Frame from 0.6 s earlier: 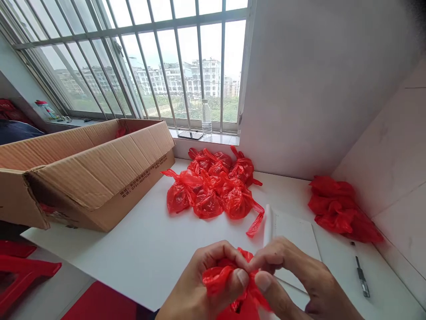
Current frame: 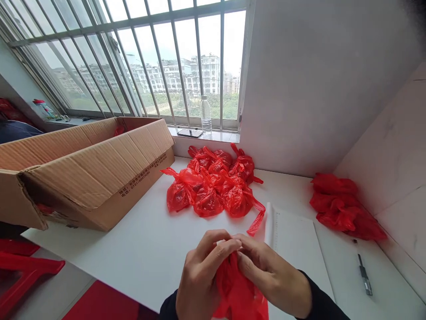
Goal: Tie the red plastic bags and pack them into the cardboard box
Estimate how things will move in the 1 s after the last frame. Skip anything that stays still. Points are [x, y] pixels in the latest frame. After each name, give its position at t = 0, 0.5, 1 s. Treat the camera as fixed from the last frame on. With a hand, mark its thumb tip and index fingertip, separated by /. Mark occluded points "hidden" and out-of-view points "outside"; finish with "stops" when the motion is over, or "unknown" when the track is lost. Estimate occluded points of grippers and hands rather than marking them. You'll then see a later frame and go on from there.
red plastic bag: [238, 289] [236, 281] [224, 283]
left hand: [231, 256]/[247, 246] [217, 261]/[225, 228] [186, 250]/[196, 243]
right hand: [234, 253]/[221, 257] [245, 237]/[246, 252] [259, 245]/[258, 255]

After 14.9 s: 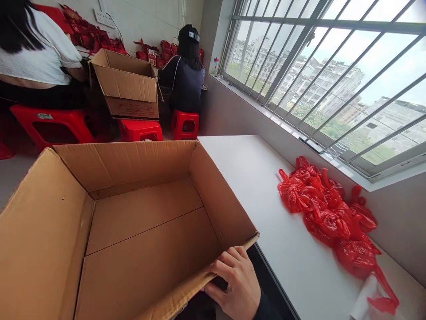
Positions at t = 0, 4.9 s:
large open cardboard box: [136, 229] [160, 228]
right hand: [201, 280]/[211, 277] [238, 288]/[234, 283]

